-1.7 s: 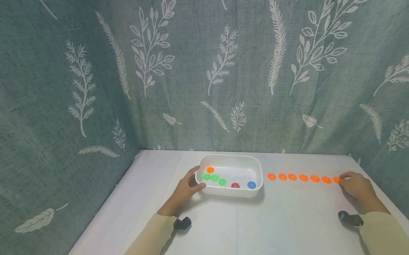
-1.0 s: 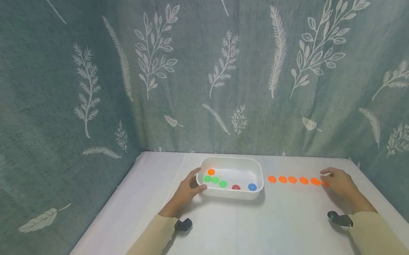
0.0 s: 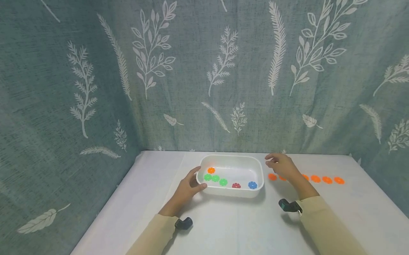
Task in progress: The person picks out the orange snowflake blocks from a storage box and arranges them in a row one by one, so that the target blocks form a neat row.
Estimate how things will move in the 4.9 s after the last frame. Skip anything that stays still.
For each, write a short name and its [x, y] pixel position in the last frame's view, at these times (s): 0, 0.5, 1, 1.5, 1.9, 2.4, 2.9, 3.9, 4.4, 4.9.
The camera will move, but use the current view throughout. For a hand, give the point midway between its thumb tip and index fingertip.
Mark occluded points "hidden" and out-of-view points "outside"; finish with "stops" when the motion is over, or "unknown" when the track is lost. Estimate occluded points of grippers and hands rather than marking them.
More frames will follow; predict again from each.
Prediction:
orange snowflake block: [212, 170] [212, 170] [212, 170] [212, 170] [212, 170] [211, 170] [213, 171] [222, 173] stops
right hand: [260, 160] [241, 158] [227, 159] [214, 162] [209, 167] [208, 173] [210, 172] [218, 173] stops

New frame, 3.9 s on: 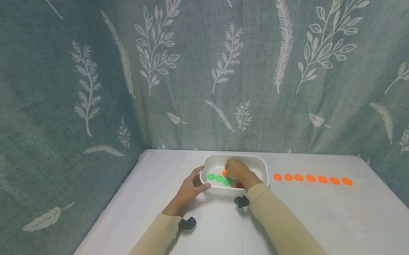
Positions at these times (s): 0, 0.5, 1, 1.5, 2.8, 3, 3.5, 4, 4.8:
orange snowflake block: [226, 173] [225, 174] [226, 171] [228, 167] [255, 163] [261, 164] [276, 166] [291, 169] [312, 172]
right hand: [221, 173] [221, 173] [221, 171] [223, 167] [248, 162] [254, 163] [269, 165] [284, 169] [305, 171]

